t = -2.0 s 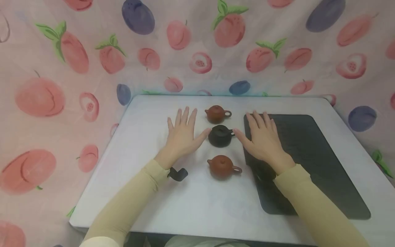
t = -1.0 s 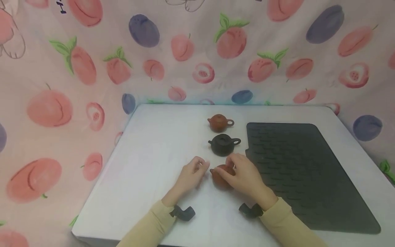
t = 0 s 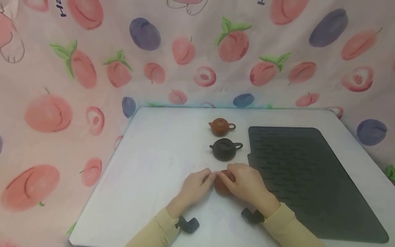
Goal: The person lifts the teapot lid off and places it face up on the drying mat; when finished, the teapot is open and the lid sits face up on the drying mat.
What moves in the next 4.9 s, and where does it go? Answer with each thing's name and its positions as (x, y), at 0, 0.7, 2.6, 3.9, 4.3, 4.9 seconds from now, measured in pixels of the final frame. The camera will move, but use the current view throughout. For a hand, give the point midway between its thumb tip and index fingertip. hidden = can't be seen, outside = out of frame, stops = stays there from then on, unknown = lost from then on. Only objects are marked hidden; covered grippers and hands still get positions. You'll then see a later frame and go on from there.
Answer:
reddish-brown clay teapot lid: (225, 176) (229, 175) hidden (346, 184) stops
left hand: (213, 177) (213, 177) (212, 178) (211, 179) (211, 178) (213, 164)
right hand: (227, 176) (234, 173) unknown

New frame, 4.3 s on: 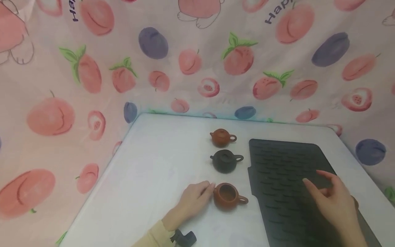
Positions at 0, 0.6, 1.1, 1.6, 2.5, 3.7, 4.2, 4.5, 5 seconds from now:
black teapot lid: (224, 156) (224, 156) (224, 156) (225, 157) (225, 156) (248, 158) (272, 169) (292, 175) (310, 184)
left hand: (212, 189) (214, 174) (212, 154) (213, 159) stops
right hand: (313, 176) (257, 158) (236, 153) (225, 154) (225, 155) (249, 156) (277, 161) (289, 170) (308, 180)

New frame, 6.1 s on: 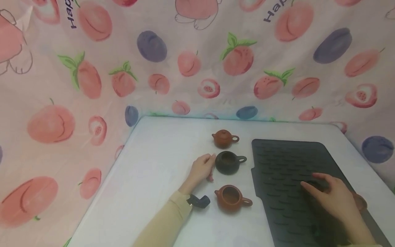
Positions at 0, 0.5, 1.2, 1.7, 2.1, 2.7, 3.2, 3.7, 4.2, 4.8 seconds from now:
orange-brown clay teapot lid: (223, 134) (223, 134) (223, 134) (223, 134) (223, 134) (222, 134) (222, 134) (224, 133) (242, 131) (275, 154)
left hand: (214, 161) (214, 160) (213, 157) (213, 138) stops
right hand: (308, 178) (291, 162) (253, 131) (230, 128) (226, 130) (224, 131) (224, 132) (227, 131) (243, 130) (276, 146)

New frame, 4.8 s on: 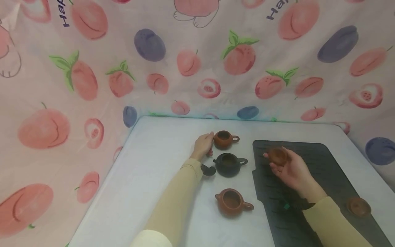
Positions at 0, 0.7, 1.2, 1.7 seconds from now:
orange-brown clay teapot lid: (277, 156) (283, 183) stops
right hand: (278, 148) (275, 181) stops

